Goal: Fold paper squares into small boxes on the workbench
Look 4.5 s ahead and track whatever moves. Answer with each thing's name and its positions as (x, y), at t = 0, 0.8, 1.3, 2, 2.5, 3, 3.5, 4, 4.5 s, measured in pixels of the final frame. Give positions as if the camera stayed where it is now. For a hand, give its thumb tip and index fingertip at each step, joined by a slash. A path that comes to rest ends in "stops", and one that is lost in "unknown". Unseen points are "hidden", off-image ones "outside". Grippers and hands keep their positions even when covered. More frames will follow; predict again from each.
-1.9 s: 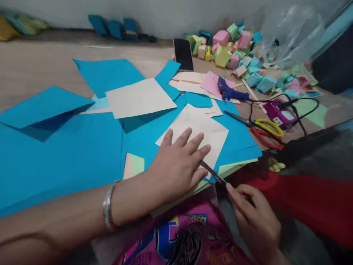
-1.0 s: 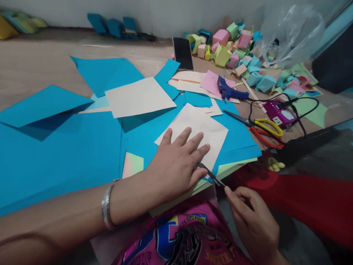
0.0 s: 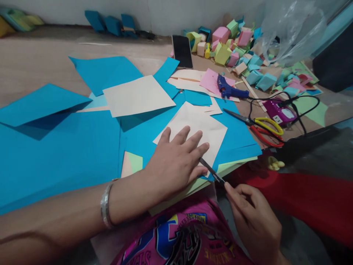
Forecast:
cream paper square with diagonal creases: (192, 135) (192, 135) (192, 135) (192, 135) (192, 135) (192, 135) (176, 146) (176, 144) (169, 146)
silver craft knife: (215, 175) (216, 176) (218, 177) (219, 176) (220, 175) (221, 173) (207, 123) (207, 126) (207, 126)
left hand: (207, 169)/(209, 147) (207, 171)/(208, 147) (207, 174)/(208, 147) (206, 172)/(208, 147) (208, 173)/(210, 146) (207, 172)/(208, 146) (188, 175)/(198, 162) (182, 165)/(192, 164) (198, 171)/(190, 160)
right hand: (234, 200)/(224, 184) (234, 201)/(224, 187) (236, 200)/(225, 185) (238, 198)/(230, 183) (241, 199)/(233, 186) (244, 197)/(237, 185) (233, 124)/(223, 115) (266, 137)/(257, 136) (264, 128)/(259, 127)

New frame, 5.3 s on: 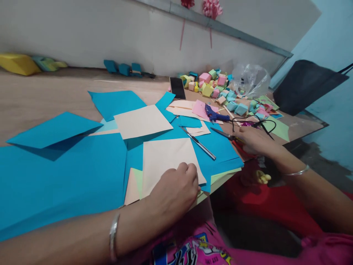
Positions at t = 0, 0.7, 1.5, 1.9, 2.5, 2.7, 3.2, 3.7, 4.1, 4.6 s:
cream paper square with diagonal creases: (170, 163) (171, 163) (172, 161) (173, 162) (167, 144) (163, 140) (159, 139) stops
scissors with red and yellow handles: (233, 138) (233, 138) (233, 138) (268, 114) (238, 161) (225, 180) (213, 179) stops
left hand: (197, 186)/(192, 181) (189, 181)/(191, 178) (188, 178)/(189, 182) (187, 179)/(191, 182) (192, 164)/(195, 162) (189, 160)/(193, 155) (187, 160)/(188, 162) (188, 161)/(193, 155) stops
right hand: (244, 140)/(232, 136) (231, 147)/(220, 140) (239, 143)/(230, 136) (260, 129)/(260, 105) unknown

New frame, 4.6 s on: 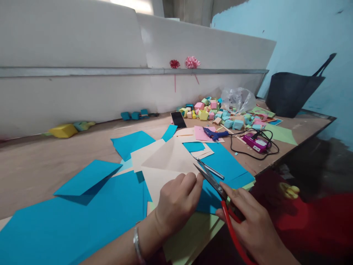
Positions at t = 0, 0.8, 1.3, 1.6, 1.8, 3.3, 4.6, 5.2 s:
scissors with red and yellow handles: (224, 199) (224, 198) (224, 198) (225, 199) (236, 192) (228, 202) stops
right hand: (221, 209)/(220, 185) (221, 208)/(219, 184) (222, 208)/(220, 186) (223, 208)/(219, 187) (230, 203)/(226, 181) (226, 214)/(220, 190) stops

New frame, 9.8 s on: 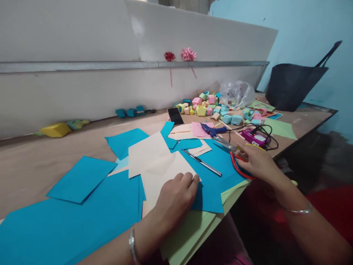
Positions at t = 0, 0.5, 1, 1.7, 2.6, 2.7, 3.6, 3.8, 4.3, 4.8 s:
cream paper square with diagonal creases: (167, 175) (170, 177) (172, 177) (179, 180) (183, 179) (183, 180) (175, 178) (173, 184) (175, 190) (177, 191)
silver craft knife: (205, 164) (205, 164) (204, 161) (212, 159) stops
left hand: (189, 184)/(196, 179) (191, 182)/(190, 175) (197, 184)/(192, 165) (210, 206)/(199, 165) (201, 195)/(196, 168) (201, 195)/(196, 168) (177, 210)/(175, 199) (167, 206)/(169, 213) (161, 211)/(159, 221) (156, 213)/(159, 211)
right hand: (239, 158)/(234, 148) (234, 157)/(231, 152) (219, 172)/(214, 168) (217, 182)/(208, 170) (224, 209)/(213, 200) (221, 208)/(209, 193) (203, 181)/(195, 185) (202, 187)/(193, 185) (194, 180)/(199, 186) (193, 179)/(201, 183)

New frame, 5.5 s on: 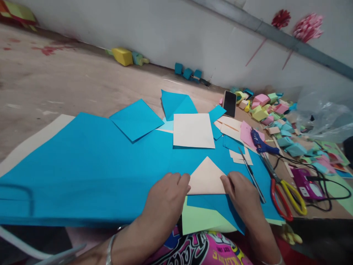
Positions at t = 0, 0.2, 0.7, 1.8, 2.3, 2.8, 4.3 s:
left hand: (184, 186)/(185, 186) (183, 187)/(186, 185) (180, 191)/(187, 183) (220, 239)/(218, 191) (190, 239)/(185, 194) (204, 226)/(193, 206) (212, 226)/(220, 193)
right hand: (223, 178)/(230, 187) (223, 178)/(230, 187) (222, 178)/(230, 187) (224, 176)/(226, 175) (223, 177)/(226, 176) (223, 176)/(225, 175) (249, 206)/(234, 191)

